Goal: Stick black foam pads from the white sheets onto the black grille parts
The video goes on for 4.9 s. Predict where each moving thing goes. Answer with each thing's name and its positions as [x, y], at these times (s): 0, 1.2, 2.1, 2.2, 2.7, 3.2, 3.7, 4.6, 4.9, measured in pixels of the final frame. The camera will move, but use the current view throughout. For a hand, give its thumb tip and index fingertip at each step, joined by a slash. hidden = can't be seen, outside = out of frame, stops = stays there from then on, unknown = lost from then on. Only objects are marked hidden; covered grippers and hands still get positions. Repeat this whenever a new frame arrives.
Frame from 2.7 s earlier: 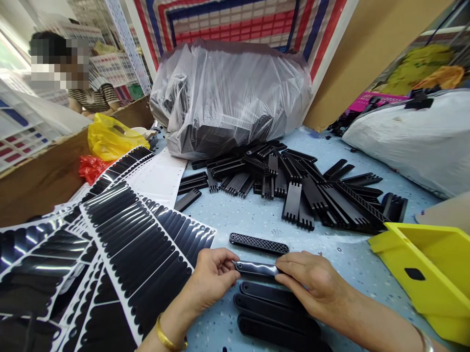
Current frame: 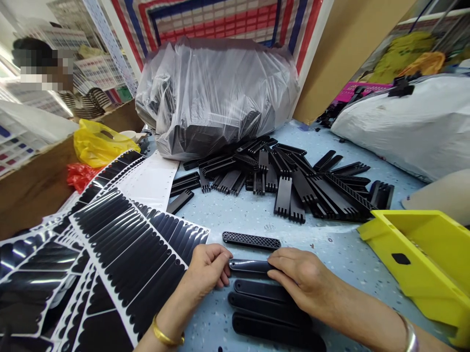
black grille part: [252, 272] [252, 272] [264, 270] [263, 270] [264, 273] [262, 268] [274, 277] [275, 275] [269, 272]
black foam pad: [250, 266] [253, 267] [263, 268] [263, 268] [263, 270] [261, 265] [273, 273] [274, 272] [268, 269]
left hand: [236, 254]/[234, 264] [238, 259]/[234, 270] [232, 257]/[233, 273] [234, 256]/[235, 271] [249, 271]/[250, 267] [251, 274]/[248, 259] [265, 271]/[269, 277] [271, 265]/[259, 275] [251, 254]/[245, 265]
right hand: [272, 268]/[267, 275] [275, 268]/[266, 273] [306, 249]/[298, 259] [306, 256]/[305, 274] [285, 262]/[300, 280] [286, 250]/[293, 269] [286, 268]/[294, 279] [281, 269]/[282, 277] [284, 268]/[286, 277]

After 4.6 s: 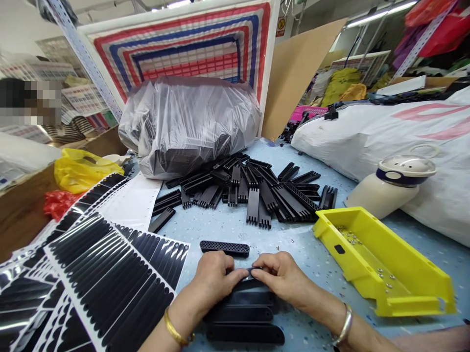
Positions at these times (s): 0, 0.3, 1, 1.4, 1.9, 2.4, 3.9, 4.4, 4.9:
black grille part: [246, 279] [240, 276] [232, 280] [228, 280] [234, 284] stops
black foam pad: [246, 277] [241, 274] [233, 278] [229, 278] [238, 281] hidden hidden hidden hidden
black foam pad: hidden hidden hidden hidden hidden hidden outside [174, 293] [200, 316]
white sheet of black foam pads: [108, 278] [108, 278] [108, 278] [108, 278] [103, 270] [110, 310] [137, 286] [158, 278] [148, 283]
left hand: [243, 270]/[233, 281] [226, 262]/[221, 274] [217, 273]/[215, 285] [197, 269]/[208, 267] [152, 302]/[157, 283] outside outside outside outside
right hand: [250, 272]/[252, 279] [251, 269]/[254, 279] [247, 272]/[252, 286] [247, 272]/[253, 287] [262, 260]/[260, 263] outside outside [179, 288]/[197, 290] [241, 350]/[228, 326]

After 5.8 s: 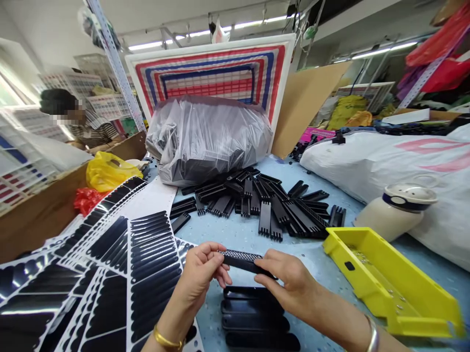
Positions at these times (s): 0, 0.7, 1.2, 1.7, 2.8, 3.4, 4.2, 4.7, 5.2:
black foam pad: [245, 265] [242, 257] [237, 263] [237, 264] [236, 264] [238, 265] [237, 265] [237, 265] [241, 266]
left hand: [229, 253]/[225, 251] [220, 264]/[224, 265] [219, 270]/[224, 262] [219, 270]/[224, 262] [225, 260]/[221, 266] stops
right hand: [259, 273]/[253, 276] [256, 257]/[250, 261] [254, 263]/[251, 271] [252, 264]/[251, 273] [252, 267]/[253, 275] [251, 269]/[250, 273] [252, 268]/[244, 268] [255, 267]/[248, 274] [260, 268]/[253, 266]

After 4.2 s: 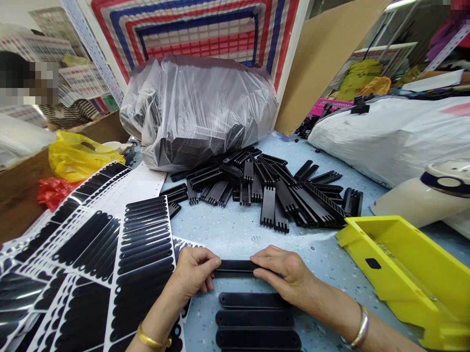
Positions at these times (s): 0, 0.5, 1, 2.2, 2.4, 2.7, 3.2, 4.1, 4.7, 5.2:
black grille part: [237, 272] [237, 272] [237, 272] [249, 269] [245, 273] [252, 273] [249, 270] stops
black foam pad: [236, 265] [237, 266] [241, 266] [247, 264] [241, 268] [247, 271] stops
thin black pick tool: hidden hidden hidden [326, 306] [315, 296] [296, 282] [276, 274] [272, 274] [295, 268] hidden
left hand: [225, 259]/[219, 268] [226, 260]/[220, 268] [225, 260]/[219, 267] [244, 274]/[242, 272] [236, 279]/[238, 276] [256, 283]/[254, 278] [251, 279]/[255, 279] [252, 279]/[260, 274] stops
right hand: [255, 269]/[245, 268] [259, 269]/[250, 275] [264, 269]/[256, 266] [322, 301]/[325, 315] [325, 291]/[324, 311] [299, 278]/[288, 280] [274, 269]/[271, 285] [269, 270]/[269, 285] [297, 264]/[283, 261] [263, 263]/[271, 276]

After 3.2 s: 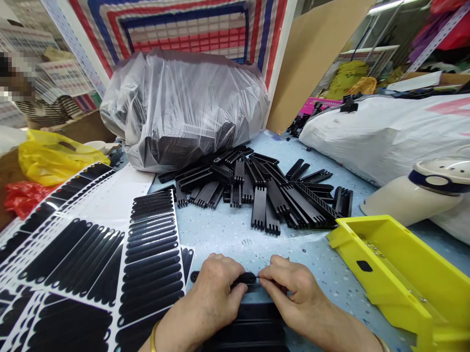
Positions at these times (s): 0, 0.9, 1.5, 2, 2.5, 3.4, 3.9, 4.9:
thin black pick tool: [266, 281] [261, 281] [285, 272] hidden hidden hidden hidden hidden
left hand: [240, 286]/[244, 286] [241, 287]/[249, 281] [243, 286]/[251, 283] [243, 285]/[251, 281] [240, 284]/[250, 285] [229, 287]/[246, 264] [230, 286]/[246, 264] [230, 285]/[244, 259]
right hand: [263, 275]/[260, 292] [258, 276]/[258, 292] [287, 269]/[273, 265] [252, 269]/[260, 283] [248, 278]/[255, 282] [251, 275]/[257, 281] [251, 274]/[259, 283] [247, 258]/[258, 281]

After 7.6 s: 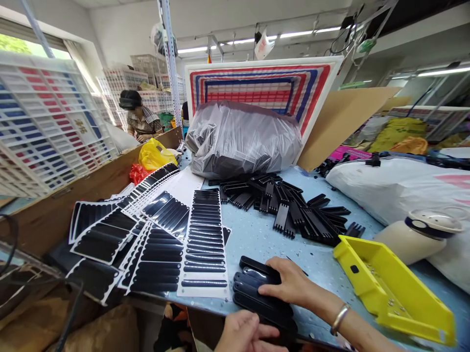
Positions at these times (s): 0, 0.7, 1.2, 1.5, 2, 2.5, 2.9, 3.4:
black grille part: [257, 276] [265, 268] [264, 267] [257, 268] [264, 272] [261, 265] stops
black grille part: [259, 267] [271, 265] [269, 264] [264, 267] [270, 267] [267, 261] [269, 264] [272, 264]
padded black grille part: [253, 284] [259, 269] [257, 269] [252, 270] [257, 271] stops
padded black grille part: [258, 295] [253, 272] [251, 272] [246, 275] [251, 273] stops
padded black grille part: [263, 310] [245, 278] [243, 274] [241, 271] [243, 275] [243, 274] [243, 275] [244, 271]
left hand: [250, 311]/[260, 319] [245, 266]/[238, 266] [248, 267]/[241, 267] [248, 268]/[241, 268] [248, 267]/[241, 267] [247, 268]/[241, 267] [247, 267]/[242, 268] [254, 262]/[242, 246]
right hand: [258, 288]/[266, 279] [275, 262]/[272, 264] [271, 277]/[267, 274] [271, 274]/[262, 259] [269, 274]/[264, 260] [268, 273]/[262, 258] [268, 261]/[271, 268] [264, 268]/[268, 274]

